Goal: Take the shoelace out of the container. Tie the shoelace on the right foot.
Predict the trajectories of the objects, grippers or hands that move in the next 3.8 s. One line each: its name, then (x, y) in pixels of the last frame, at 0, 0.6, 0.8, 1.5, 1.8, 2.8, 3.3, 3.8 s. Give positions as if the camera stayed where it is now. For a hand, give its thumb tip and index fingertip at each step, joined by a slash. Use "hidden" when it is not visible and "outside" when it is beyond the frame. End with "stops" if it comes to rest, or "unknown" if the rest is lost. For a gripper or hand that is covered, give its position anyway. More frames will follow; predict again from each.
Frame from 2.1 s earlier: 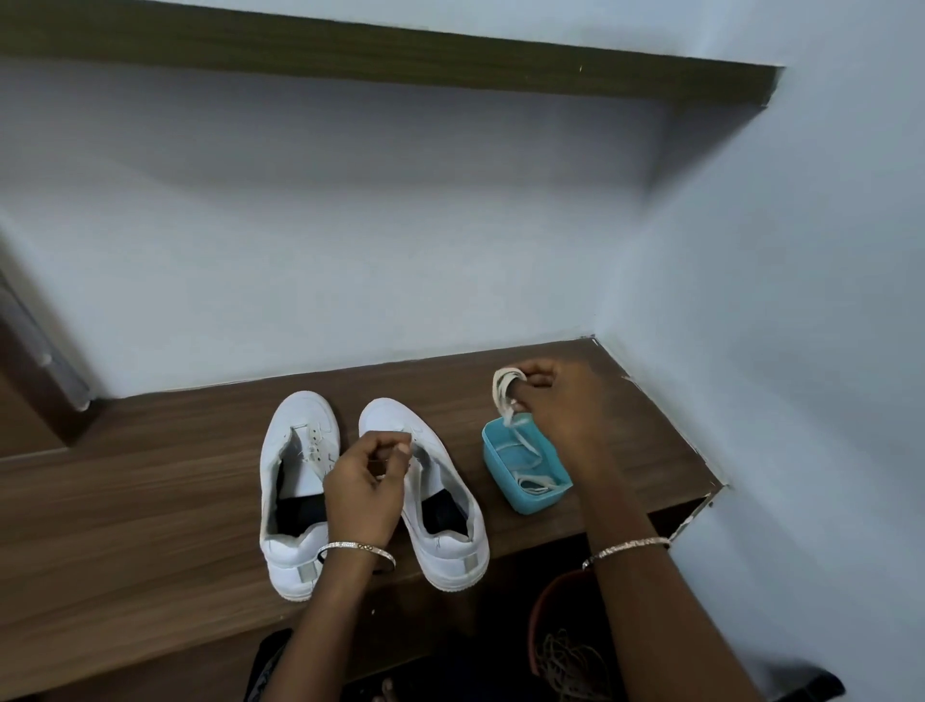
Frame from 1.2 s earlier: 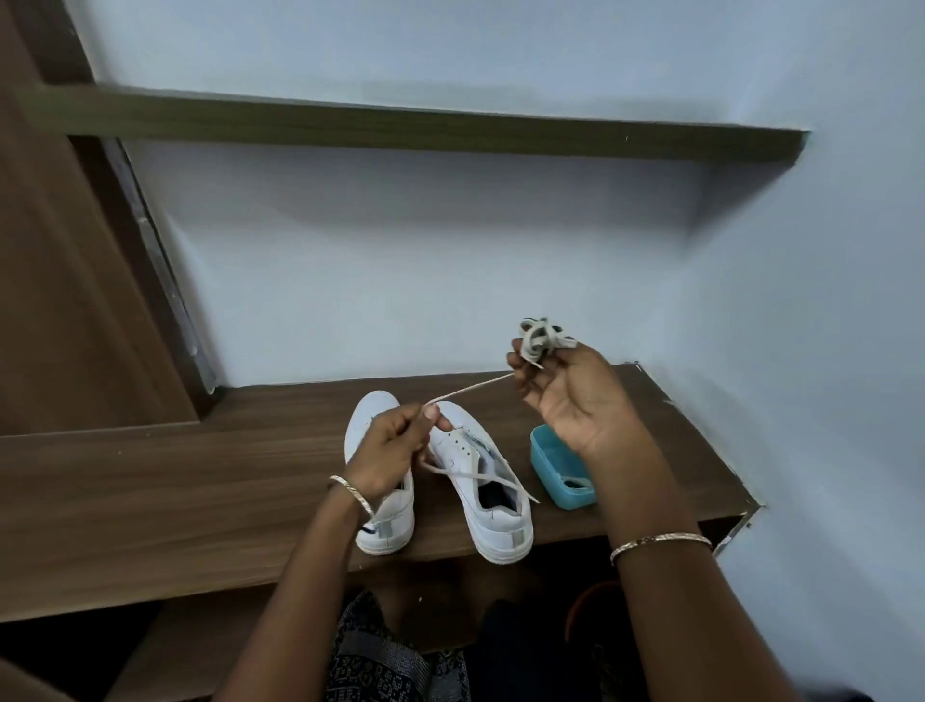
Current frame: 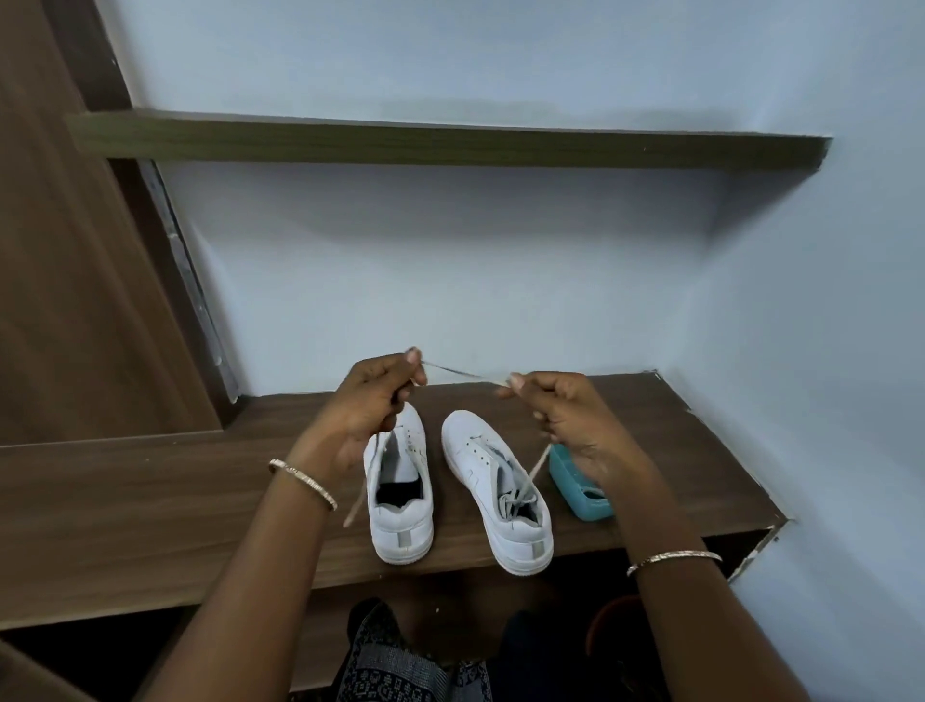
white shoelace: (477, 378) (557, 452) (510, 462) (461, 407) (489, 468) (507, 471) (459, 469) (513, 453)
left hand: (418, 348)/(421, 381) (449, 389)/(428, 354) (494, 386)/(499, 408) (330, 397)/(323, 398) (394, 373)/(403, 391) (453, 398)/(466, 388) (467, 429)/(467, 397) (455, 428)/(463, 429)
right hand: (512, 379)/(501, 396) (531, 391)/(526, 387) (496, 373)/(502, 379) (601, 416)/(602, 425) (574, 411)/(571, 407) (502, 412)/(504, 411) (461, 416)/(449, 387) (514, 393)/(509, 396)

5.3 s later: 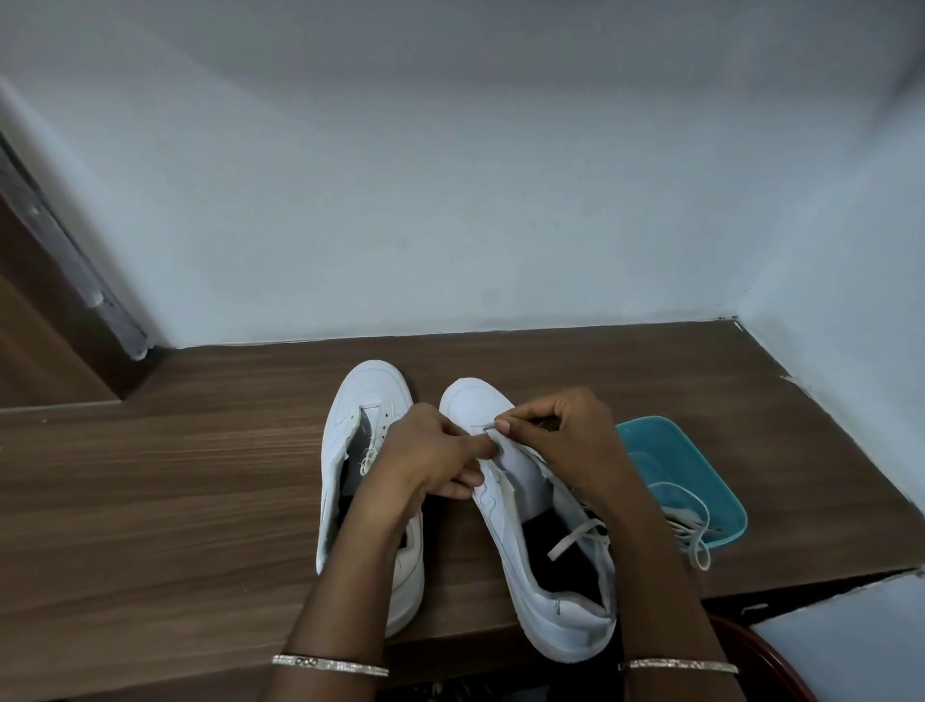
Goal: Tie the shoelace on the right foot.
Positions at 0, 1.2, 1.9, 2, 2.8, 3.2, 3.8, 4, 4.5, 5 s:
white shoelace: (575, 537) (559, 539) (545, 525) (546, 525) (518, 429) (571, 528) (474, 427) (473, 430) (551, 486) (515, 389)
left hand: (493, 448)/(479, 457) (471, 449)/(467, 441) (471, 442)/(463, 434) (470, 438)/(467, 434) (237, 340)/(233, 332) (483, 436)/(468, 413) (279, 329)/(291, 344) (333, 331)/(337, 354) (494, 435)/(469, 395) (439, 379)/(432, 408)
right hand: (500, 422)/(498, 416) (487, 439)/(492, 439) (486, 436)/(486, 427) (487, 436)/(486, 427) (542, 409)/(538, 406) (509, 402)/(499, 400) (529, 412)/(525, 405) (530, 400)/(528, 390) (532, 406)/(531, 398) (569, 411)/(568, 396)

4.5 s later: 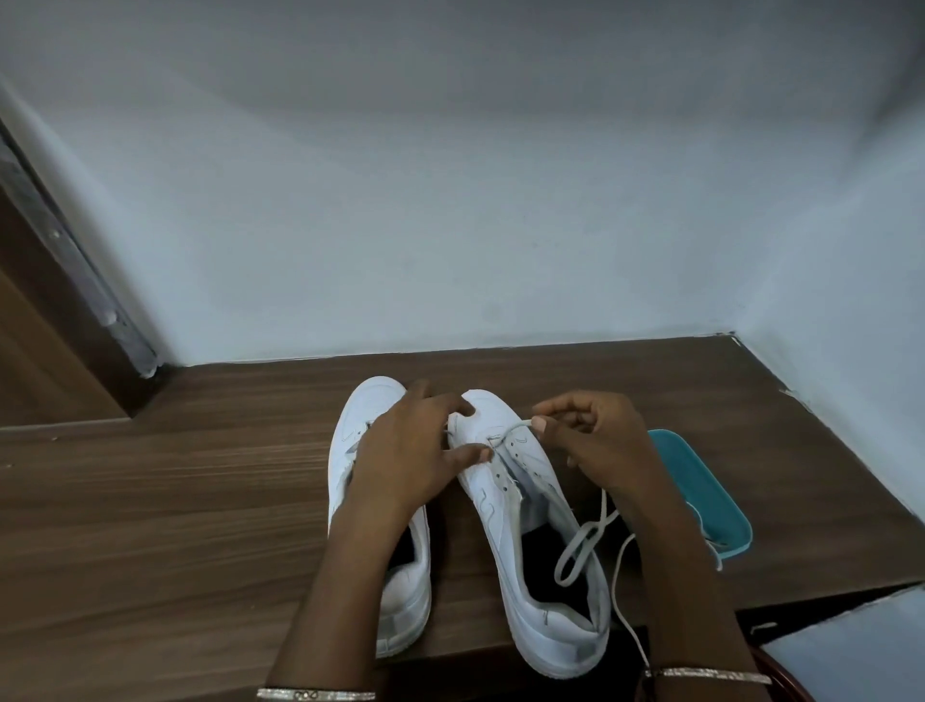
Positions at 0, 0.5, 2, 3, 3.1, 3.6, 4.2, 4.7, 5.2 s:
white shoelace: (556, 499) (519, 404) (508, 426) (459, 443) (473, 443) (460, 447) (415, 431) stops
left hand: (500, 448)/(475, 409) (445, 394)/(438, 423) (403, 395)/(400, 367) (426, 371)/(422, 339) (491, 381)/(496, 362) (468, 395)/(467, 397) (505, 418)/(497, 426) (508, 430)/(502, 436) (510, 433)/(512, 444)
right hand: (536, 420)/(535, 412) (573, 424)/(572, 410) (600, 380)/(596, 367) (547, 411)/(542, 397) (524, 411)/(527, 400) (512, 407)/(510, 397) (507, 462)/(513, 439) (526, 448)/(517, 440) (529, 435)/(518, 437)

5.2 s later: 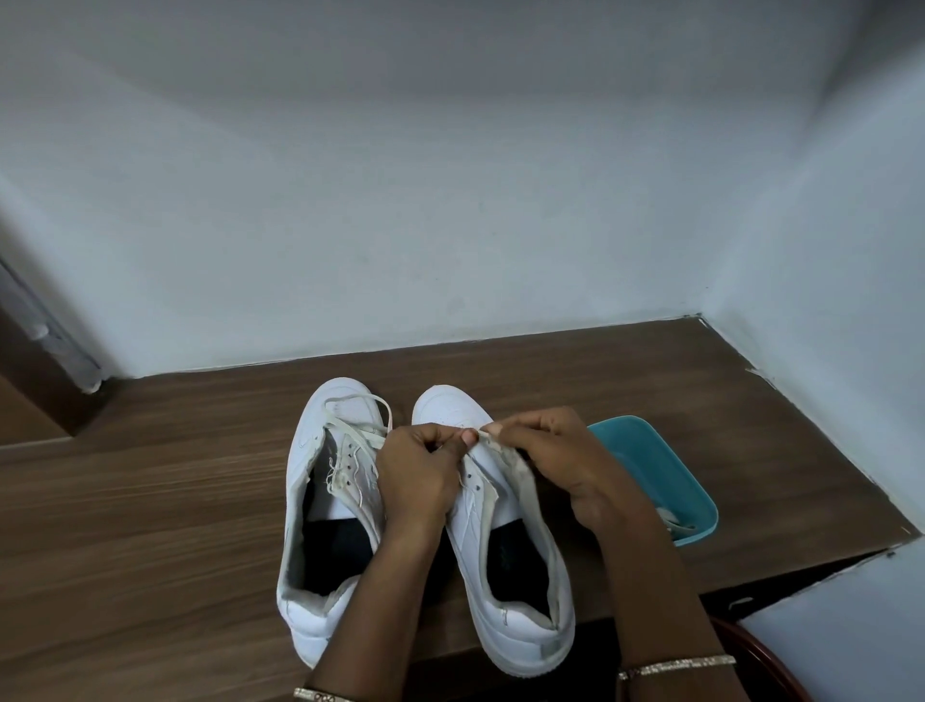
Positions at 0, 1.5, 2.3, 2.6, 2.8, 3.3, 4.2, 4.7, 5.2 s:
white shoelace: (369, 431) (421, 439) (499, 422) (488, 431) (457, 430) (419, 431) (459, 435) (502, 414) (508, 399)
left hand: (474, 429)/(475, 440) (364, 410)/(360, 409) (441, 450)/(435, 449) (442, 451)/(431, 453) (443, 447)/(432, 458) (322, 390)/(359, 400) (416, 407)/(405, 403) (407, 404)/(420, 424) (443, 374)/(436, 377)
right hand: (492, 430)/(481, 432) (571, 395)/(561, 390) (575, 387)/(573, 394) (540, 404)/(538, 372) (484, 431)/(483, 431) (531, 399)/(531, 406) (568, 369)/(556, 369) (570, 364)/(561, 363) (553, 372)/(546, 358)

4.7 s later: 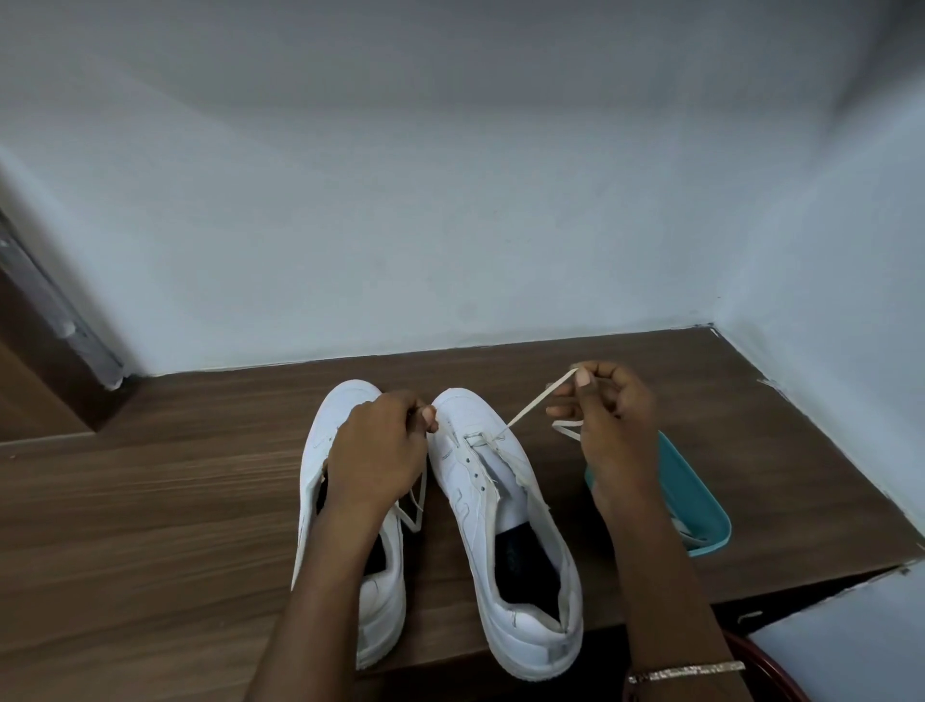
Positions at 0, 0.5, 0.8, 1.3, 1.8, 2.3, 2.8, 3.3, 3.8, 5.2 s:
white shoelace: (513, 420) (520, 405) (527, 387) (558, 375) (563, 389) (538, 447) (462, 424) (448, 423) (446, 425) (421, 444)
left hand: (420, 408)/(432, 427) (456, 379)/(449, 381) (513, 386)/(519, 398) (406, 390)/(407, 408) (404, 399)/(401, 412) (460, 407)/(430, 432) (488, 466)/(461, 471) (441, 488)/(451, 468) (442, 486)/(452, 468) (408, 408)/(399, 440)
right hand: (582, 372)/(573, 370) (565, 379)/(558, 365) (567, 385)/(556, 377) (750, 359)/(746, 344) (733, 382)/(748, 348) (644, 348)/(620, 352) (488, 411)/(490, 406) (478, 436)/(479, 440) (472, 441)/(473, 449) (501, 420)/(499, 416)

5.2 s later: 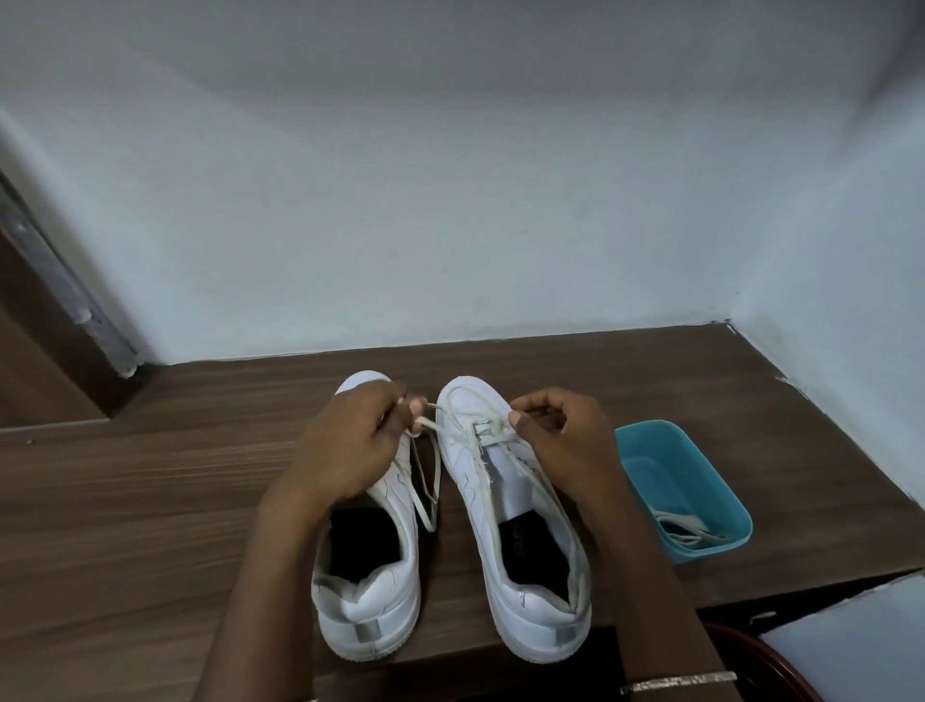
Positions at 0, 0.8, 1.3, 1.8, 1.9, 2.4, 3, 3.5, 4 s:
white shoelace: (437, 434) (431, 446) (435, 440) (438, 434) (436, 425) (442, 422) (429, 460) (432, 467) (428, 474)
white sneaker: (515, 518) (515, 517) (515, 517) (516, 520) (515, 520) (483, 502) (488, 504) (492, 504) (493, 517)
left hand: (424, 398)/(415, 430) (449, 448)/(436, 451) (404, 357)/(415, 378) (463, 422)/(438, 410) (474, 429)/(445, 442) (481, 432)/(471, 412) (407, 347)/(424, 415) (427, 347)/(443, 384) (419, 338)/(437, 316)
right hand: (516, 413)/(514, 408) (531, 401)/(513, 409) (528, 408)/(513, 412) (488, 459)/(495, 429) (495, 452)/(504, 441) (506, 432)/(508, 435) (507, 440)/(506, 435) (507, 433)/(508, 429) (422, 425)/(404, 403)

